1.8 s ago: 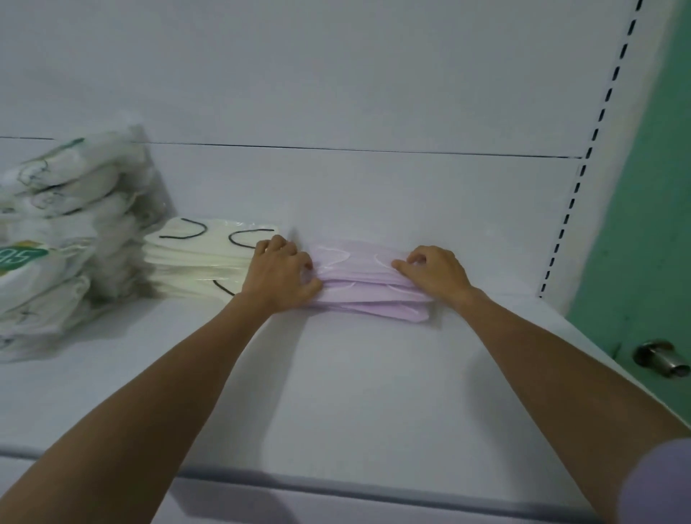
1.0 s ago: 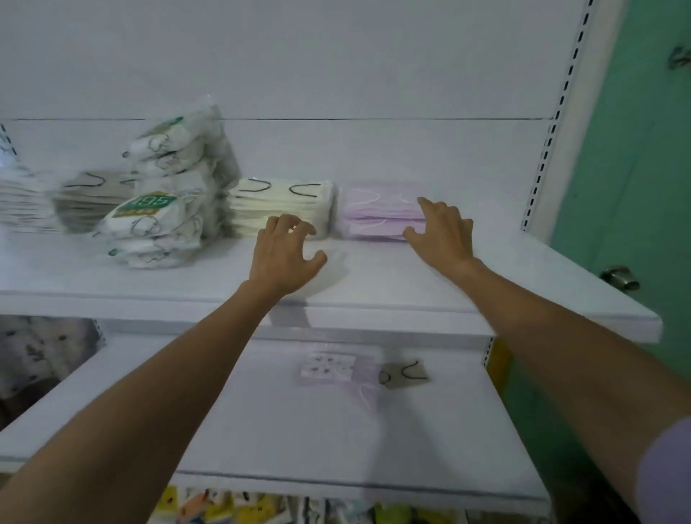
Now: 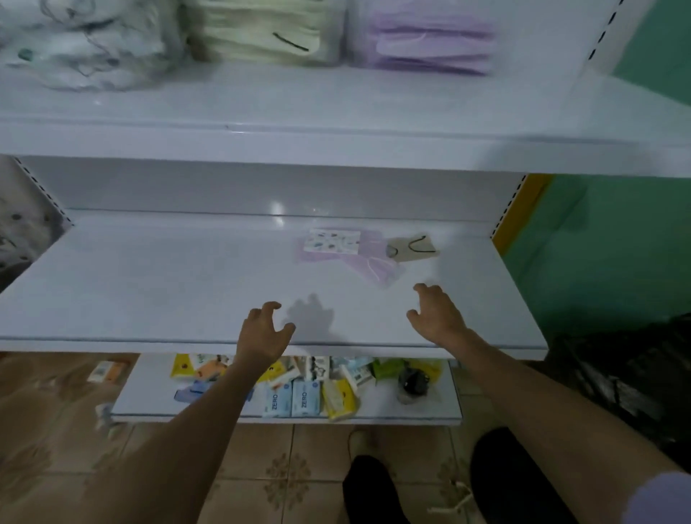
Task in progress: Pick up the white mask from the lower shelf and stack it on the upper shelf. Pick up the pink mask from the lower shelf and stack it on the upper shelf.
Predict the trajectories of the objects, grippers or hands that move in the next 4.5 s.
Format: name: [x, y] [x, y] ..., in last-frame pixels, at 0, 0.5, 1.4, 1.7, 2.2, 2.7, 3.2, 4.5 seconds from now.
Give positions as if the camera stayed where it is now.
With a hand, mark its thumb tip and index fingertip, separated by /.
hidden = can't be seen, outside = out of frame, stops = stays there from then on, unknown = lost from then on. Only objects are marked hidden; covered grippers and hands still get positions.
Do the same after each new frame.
white patterned mask packet: [333, 241] [333, 241] [326, 256] [217, 258] outside outside outside outside
left hand: [290, 324]/[278, 305] [301, 256]/[296, 246] [306, 263]/[290, 252] [181, 279]/[166, 268] outside outside outside outside
right hand: [410, 309]/[417, 286] [377, 249]/[386, 248] [343, 250]/[347, 253] [255, 244]/[265, 246] outside outside outside outside

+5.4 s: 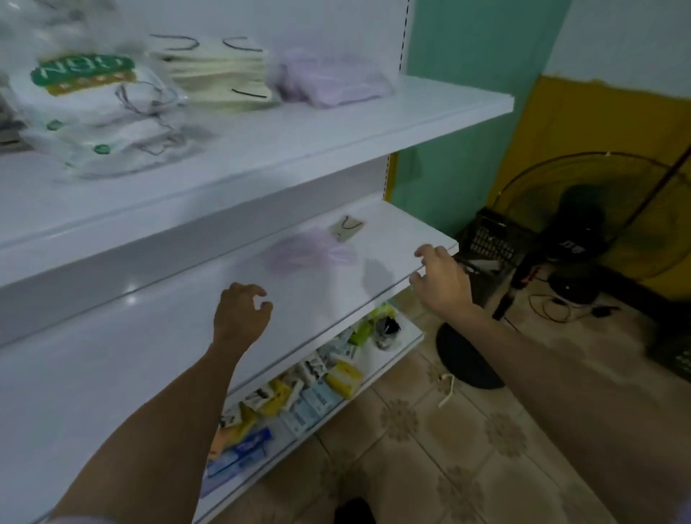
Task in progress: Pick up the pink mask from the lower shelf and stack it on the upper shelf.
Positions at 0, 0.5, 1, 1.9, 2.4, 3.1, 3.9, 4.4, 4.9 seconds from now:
pink mask packets: [308, 252] [308, 252] [308, 252] [305, 256] [308, 261] [311, 266] [388, 231] [454, 181] [425, 76]
left hand: [265, 302]/[264, 295] [318, 303]/[310, 295] [297, 280]/[282, 280] [295, 251]/[287, 263] [295, 276]/[288, 274] [312, 275]/[269, 269] [360, 252]/[339, 241] [434, 206]/[427, 205] [401, 111]/[383, 91]
right hand: [416, 272]/[418, 251] [393, 251]/[390, 240] [359, 260]/[356, 258] [319, 246]/[327, 243] [331, 253]/[323, 240] [337, 262]/[327, 249] [422, 206]/[408, 199] [489, 161]/[480, 148] [474, 65]/[463, 37]

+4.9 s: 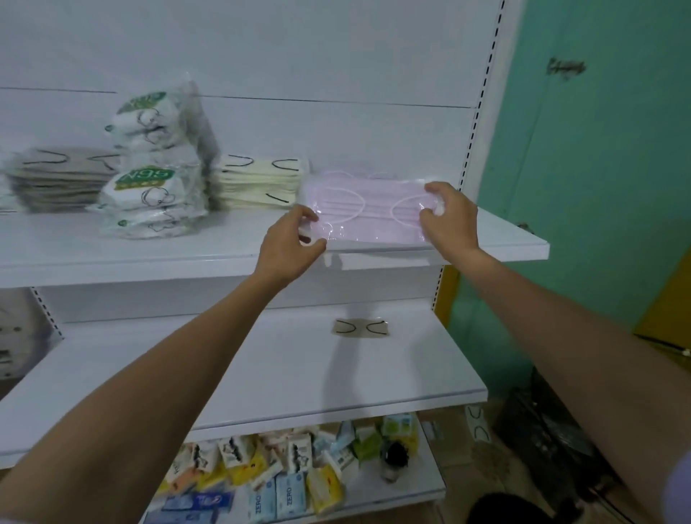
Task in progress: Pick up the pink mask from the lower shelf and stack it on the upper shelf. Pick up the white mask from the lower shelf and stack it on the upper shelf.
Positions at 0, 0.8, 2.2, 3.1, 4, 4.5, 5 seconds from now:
pink mask packets: [370, 212] [369, 185] [372, 207] stops
off-white mask packet with black loops: [361, 327] [361, 327] [361, 327] [361, 327] [364, 334] [354, 360] [246, 347]
left hand: [326, 237]/[315, 219] [331, 193]/[326, 185] [329, 189]/[323, 175] [351, 348]/[347, 334] [339, 339]/[328, 330] [321, 366]/[315, 366] [193, 354]/[179, 355]
right hand: [428, 210]/[427, 184] [404, 186]/[408, 183] [373, 172]/[382, 157] [418, 325]/[422, 314] [383, 341]/[385, 348] [373, 338]/[368, 339] [282, 300]/[279, 290]

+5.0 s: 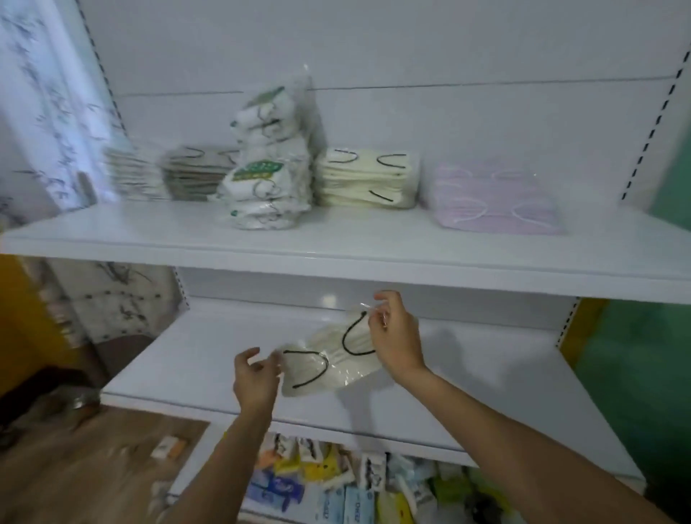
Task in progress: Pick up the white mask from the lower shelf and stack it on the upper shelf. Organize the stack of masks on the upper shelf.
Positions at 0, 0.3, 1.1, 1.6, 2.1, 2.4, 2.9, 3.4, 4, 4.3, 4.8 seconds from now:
off-white mask packet with black loops: [329, 357] [211, 293] [146, 147] [198, 148] [202, 152] stops
stack of white patterned masks: [137, 176] [137, 176] [137, 176] [137, 176] [137, 176] [137, 176] [144, 176] [144, 178] [159, 183] [153, 182] [152, 177]
left hand: [277, 352]/[264, 350] [138, 330]/[134, 297] [83, 151]/[87, 144] [162, 154]/[164, 139] [156, 155]/[157, 146] [132, 162]/[134, 153] [99, 187]/[106, 185] [97, 174]/[100, 177] [95, 148]/[128, 159] [87, 148]/[111, 156] [88, 139]/[102, 139]
right hand: [373, 311]/[370, 298] [268, 234]/[267, 223] [195, 126]/[199, 134] [224, 145]/[234, 141] [214, 141]/[217, 127] [238, 130]/[237, 118] [123, 169]/[120, 167] [117, 182]/[121, 184] [119, 153]/[132, 145] [112, 156]/[131, 141] [153, 161]/[170, 135]

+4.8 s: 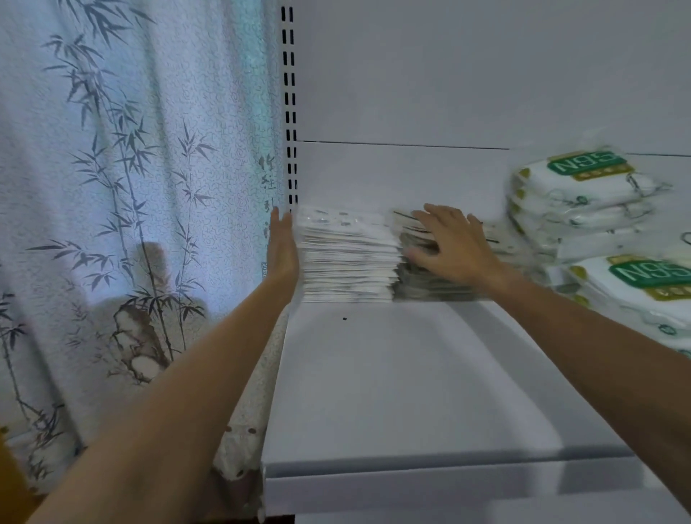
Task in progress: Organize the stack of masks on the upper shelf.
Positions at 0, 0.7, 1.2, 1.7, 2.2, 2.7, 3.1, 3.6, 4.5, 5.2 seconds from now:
left hand: [283, 212]/[277, 207] [433, 286]/[442, 288] [459, 263]/[469, 269] [621, 286]/[569, 297] [599, 247]/[565, 259] [596, 231]/[563, 190] outside outside/[673, 306] [681, 256]/[652, 274] [690, 284]/[672, 280]
right hand: [402, 249]/[414, 207] [490, 266]/[483, 283] [518, 242]/[504, 261] [684, 253]/[690, 258] outside [638, 217]/[628, 167] outside outside outside outside

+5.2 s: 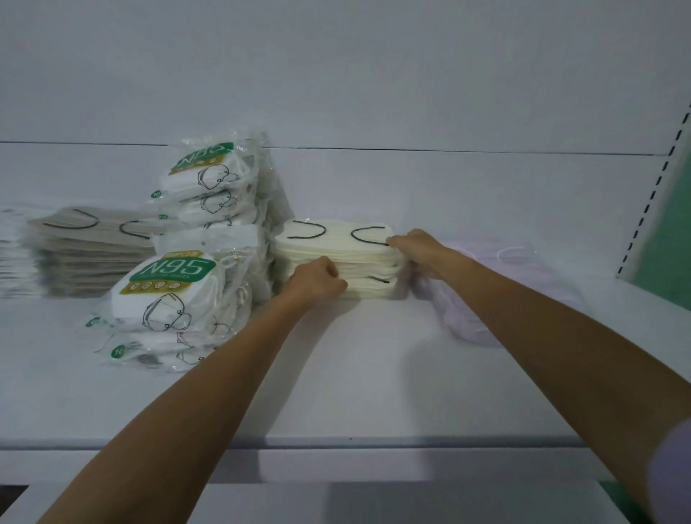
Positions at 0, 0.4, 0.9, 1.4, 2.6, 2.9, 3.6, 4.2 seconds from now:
pink mask packets: [491, 319] [491, 319] [491, 319] [520, 312] [496, 291] [503, 318] [499, 319] [503, 259]
stack of pink masks: [502, 263] [502, 263] [502, 263] [502, 263] [522, 263] [519, 260] [547, 255] [622, 313]
left hand: [339, 282]/[337, 278] [339, 285]/[339, 288] [472, 311]/[459, 315] [511, 321]/[499, 313] [505, 318]/[479, 273] [501, 299]/[466, 254] [480, 264]/[464, 236] [471, 208]/[447, 204]
right hand: [385, 239]/[393, 246] [392, 228]/[396, 233] [495, 278]/[496, 249] [548, 334]/[513, 294] [517, 313]/[505, 260] [505, 289]/[492, 265] [514, 322]/[501, 303] [527, 230]/[517, 226]

